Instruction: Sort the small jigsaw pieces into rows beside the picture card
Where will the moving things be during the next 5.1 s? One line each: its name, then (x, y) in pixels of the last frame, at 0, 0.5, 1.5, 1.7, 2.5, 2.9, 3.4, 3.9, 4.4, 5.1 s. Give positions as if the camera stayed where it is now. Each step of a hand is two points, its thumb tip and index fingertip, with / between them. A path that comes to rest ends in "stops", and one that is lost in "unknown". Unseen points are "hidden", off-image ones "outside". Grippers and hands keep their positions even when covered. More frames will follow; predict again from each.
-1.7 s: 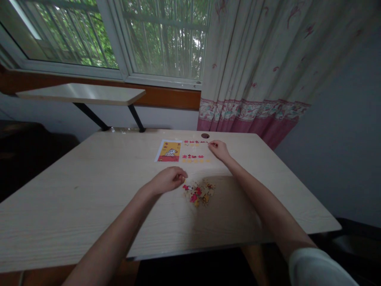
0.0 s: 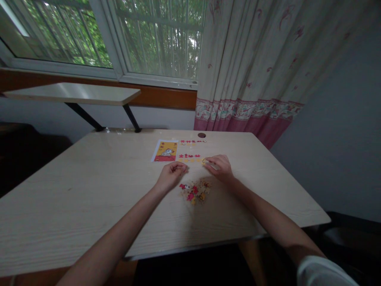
yellow jigsaw piece with dark marks: (204, 162) (211, 157) (211, 160) (211, 160) (211, 160) (211, 160) hidden hidden hidden (209, 160)
red jigsaw piece: (183, 187) (183, 187) (183, 187) (183, 187) (182, 187) (182, 184) (193, 172) (193, 171) (205, 157) (203, 156)
left hand: (186, 168)/(187, 168) (186, 174)/(190, 173) (187, 174)/(190, 172) (185, 172)/(188, 171) (180, 188)/(181, 188) (183, 187)/(181, 186) (193, 175)/(191, 174) (193, 174)/(191, 173) (185, 171)/(185, 170) (184, 171)/(184, 169)
right hand: (205, 165)/(204, 161) (212, 159)/(211, 155) (213, 161)/(212, 159) (213, 162)/(212, 159) (213, 161)/(211, 160) (213, 160)/(211, 160) (198, 172)/(197, 170) (196, 174)/(196, 170) (207, 160)/(206, 156) (205, 155)/(204, 154)

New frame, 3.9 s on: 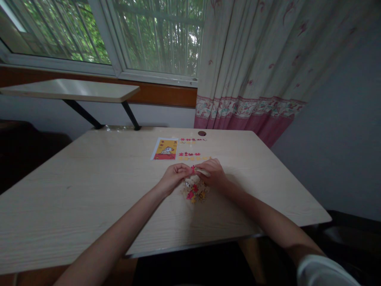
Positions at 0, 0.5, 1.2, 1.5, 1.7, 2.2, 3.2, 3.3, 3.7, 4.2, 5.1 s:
red jigsaw piece: (193, 169) (205, 156) (204, 154) stops
white and yellow jigsaw piece: hidden hidden hidden hidden hidden (190, 178) (196, 174) (196, 173) (197, 172) (204, 162) (205, 148)
left hand: (193, 172)/(191, 172) (185, 169)/(185, 168) (184, 169)/(184, 168) (184, 168)/(184, 167) (185, 169)/(185, 169) (191, 180)/(192, 177) (194, 174)/(194, 175) (193, 174)/(193, 175) (193, 174)/(191, 177) (184, 170)/(185, 170) (187, 177)/(188, 177)
right hand: (196, 173)/(196, 168) (207, 158)/(206, 155) (205, 154)/(204, 152) (204, 154)/(203, 153) (204, 154)/(203, 154) (200, 179)/(198, 178) (202, 178)/(199, 177) (201, 178)/(199, 177) (201, 173)/(200, 173) (208, 162)/(207, 163) (208, 148)/(208, 148)

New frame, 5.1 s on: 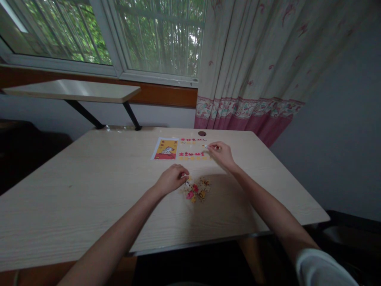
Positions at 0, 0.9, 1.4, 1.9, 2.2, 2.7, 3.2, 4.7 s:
white and yellow jigsaw piece: (205, 148) (199, 143) stops
yellow jigsaw piece with brown spot: (186, 176) (186, 176) (188, 175) (196, 172) (196, 173) (197, 172) (208, 160) (216, 159)
left hand: (187, 177)/(189, 177) (189, 177)/(189, 177) (190, 178)/(191, 178) (195, 174)/(195, 171) (196, 177)/(195, 171) (193, 174)/(194, 171) (185, 174)/(186, 176) (185, 173)/(185, 175)
right hand: (208, 148)/(208, 148) (201, 144)/(201, 144) (203, 144)/(201, 143) (199, 176)/(197, 174) (198, 177)/(198, 176) (203, 172)/(202, 172) (212, 160)/(210, 160) (217, 162)/(218, 160)

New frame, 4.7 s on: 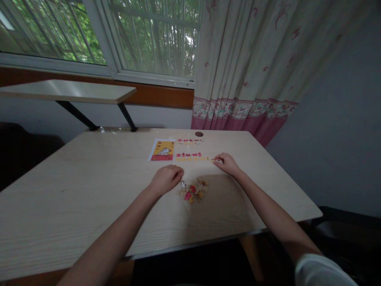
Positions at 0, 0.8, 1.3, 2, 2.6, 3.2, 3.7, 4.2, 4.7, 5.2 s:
pale yellow jigsaw piece: hidden (179, 178) (180, 179) (193, 176) (207, 162) (207, 159) (205, 145) (203, 144) stops
left hand: (182, 174)/(182, 176) (178, 180)/(182, 179) (181, 181)/(181, 183) (188, 177)/(191, 179) (179, 174)/(181, 174) (181, 176)/(181, 177) (180, 175)/(180, 177) (179, 175)/(179, 177) (178, 174)/(176, 177) (176, 180)/(177, 182)
right hand: (214, 162)/(215, 161) (214, 160)/(212, 157) (207, 166)/(205, 165) (196, 178)/(195, 177) (209, 163)/(208, 162) (211, 160)/(210, 159) (207, 146)/(206, 146) (204, 145)/(203, 144) (204, 144)/(203, 144) (205, 156)/(204, 157)

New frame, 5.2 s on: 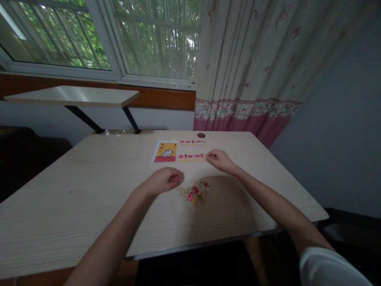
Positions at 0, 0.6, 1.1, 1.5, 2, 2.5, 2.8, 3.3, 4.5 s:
yellow jigsaw piece with red spot: hidden (192, 183) (196, 178) (197, 178) (209, 163) (218, 158) stops
left hand: (179, 181)/(180, 183) (192, 183)/(192, 183) (194, 179)/(194, 180) (193, 179)/(195, 180) (185, 176)/(188, 176) (181, 175)/(182, 175) (178, 174)/(178, 175) (175, 183)/(176, 185) (192, 179)/(193, 182)
right hand: (208, 157)/(206, 158) (202, 179)/(200, 179) (199, 180)/(197, 178) (199, 181)/(197, 178) (211, 166)/(211, 163) (220, 160)/(219, 157) (222, 161)/(220, 158) (219, 160)/(218, 159) (198, 179)/(198, 180)

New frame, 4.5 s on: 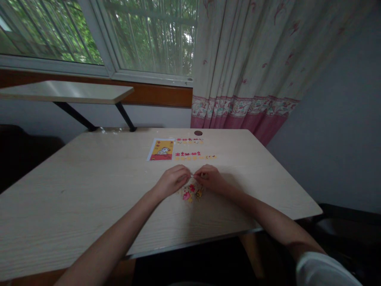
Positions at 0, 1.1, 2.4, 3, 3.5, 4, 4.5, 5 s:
white jigsaw piece with black lines: (192, 176) (218, 155) (210, 142) stops
plain yellow jigsaw piece: hidden hidden hidden hidden hidden (190, 180) (194, 172) (206, 160)
left hand: (188, 177)/(190, 180) (181, 176)/(183, 177) (180, 176)/(181, 177) (180, 175)/(181, 177) (189, 187)/(189, 181) (190, 180)/(192, 181) (192, 175)/(191, 177) (188, 175)/(189, 176)
right hand: (195, 177)/(195, 178) (221, 155)/(220, 155) (212, 142)/(211, 142) (210, 142)/(209, 142) (205, 182)/(201, 177) (201, 178)/(199, 178) (198, 173)/(197, 173) (209, 161)/(208, 161)

